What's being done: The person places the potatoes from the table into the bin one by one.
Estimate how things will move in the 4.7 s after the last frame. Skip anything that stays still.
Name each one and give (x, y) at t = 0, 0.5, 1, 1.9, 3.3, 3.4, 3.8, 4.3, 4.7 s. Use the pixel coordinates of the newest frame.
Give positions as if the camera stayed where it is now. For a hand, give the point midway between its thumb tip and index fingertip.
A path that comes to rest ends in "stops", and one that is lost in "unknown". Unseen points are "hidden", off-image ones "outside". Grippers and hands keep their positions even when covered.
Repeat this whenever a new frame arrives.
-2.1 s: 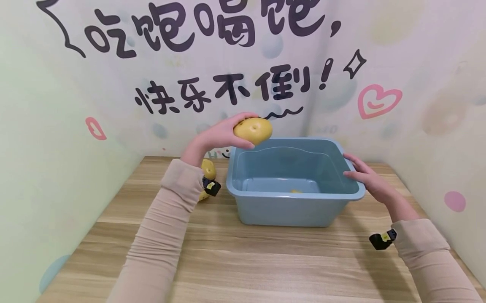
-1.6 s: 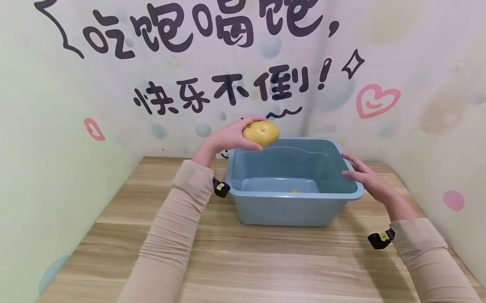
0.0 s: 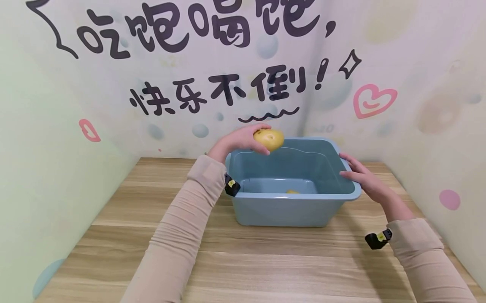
yellow potato: (269, 140) (260, 182) stops
left hand: (270, 139) (271, 137) (264, 133) (221, 130) (198, 166) (197, 168) (195, 176) (197, 184) (196, 187)

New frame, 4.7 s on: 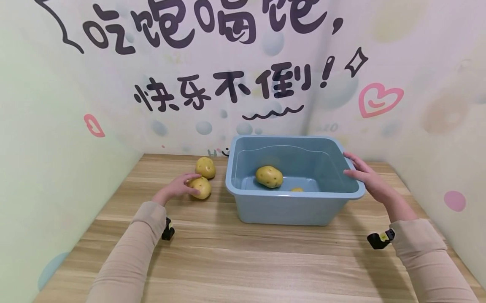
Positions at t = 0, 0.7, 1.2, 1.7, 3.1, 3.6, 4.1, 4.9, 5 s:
yellow potato: (200, 188) (202, 186) (202, 186) (201, 186) (189, 159) (187, 148) (194, 138) (214, 128) (216, 127)
left hand: (200, 184) (201, 184) (203, 185) (202, 185) (189, 158) (188, 146) (196, 137) (216, 127) (218, 127)

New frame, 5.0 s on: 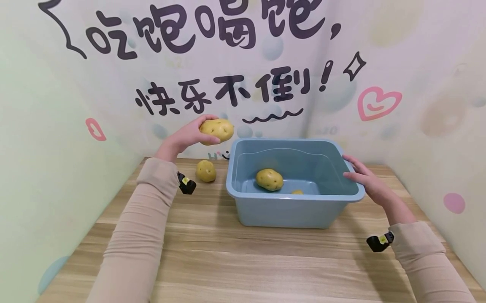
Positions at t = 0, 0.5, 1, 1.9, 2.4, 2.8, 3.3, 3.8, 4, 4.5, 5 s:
yellow potato: (216, 130) (230, 129) (240, 129) (256, 131) (263, 133) (267, 138) (269, 143) (268, 147) (268, 173) hidden hidden
left hand: (218, 130) (231, 128) (243, 128) (258, 131) (265, 133) (269, 137) (270, 142) (270, 145) (269, 142) (262, 136) (239, 132)

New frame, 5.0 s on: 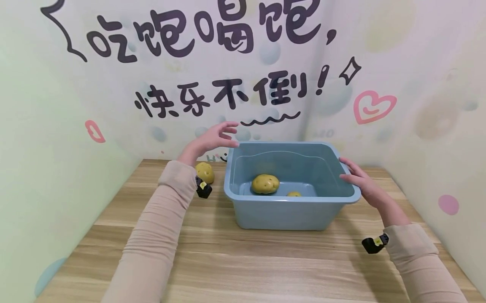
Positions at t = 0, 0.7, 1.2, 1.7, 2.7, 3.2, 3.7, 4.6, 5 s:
left hand: (237, 134) (220, 142) (208, 150) (203, 158) (209, 177) (208, 178) (204, 177) stops

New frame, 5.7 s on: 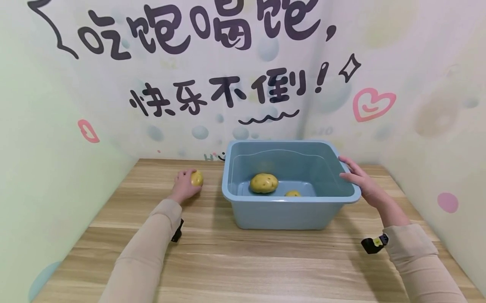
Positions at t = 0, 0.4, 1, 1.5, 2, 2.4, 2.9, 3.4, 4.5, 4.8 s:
yellow potato: (194, 178) (194, 179) (191, 174) (187, 161) (186, 153) (189, 145) (193, 138) (200, 131) (226, 116) (235, 117)
left hand: (198, 178) (197, 179) (193, 172) (190, 157) (189, 146) (192, 138) (197, 131) (204, 123) (232, 109) (241, 109)

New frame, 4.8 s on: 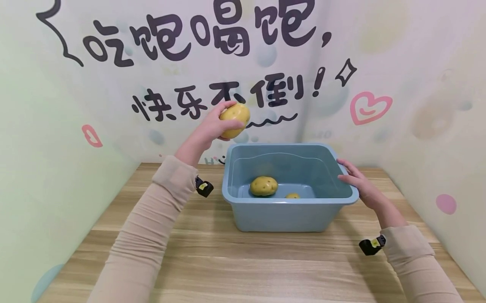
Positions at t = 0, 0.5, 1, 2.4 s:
yellow potato: (234, 120) (247, 122) (255, 126) (270, 138)
left hand: (240, 113) (252, 115) (259, 120) (275, 136)

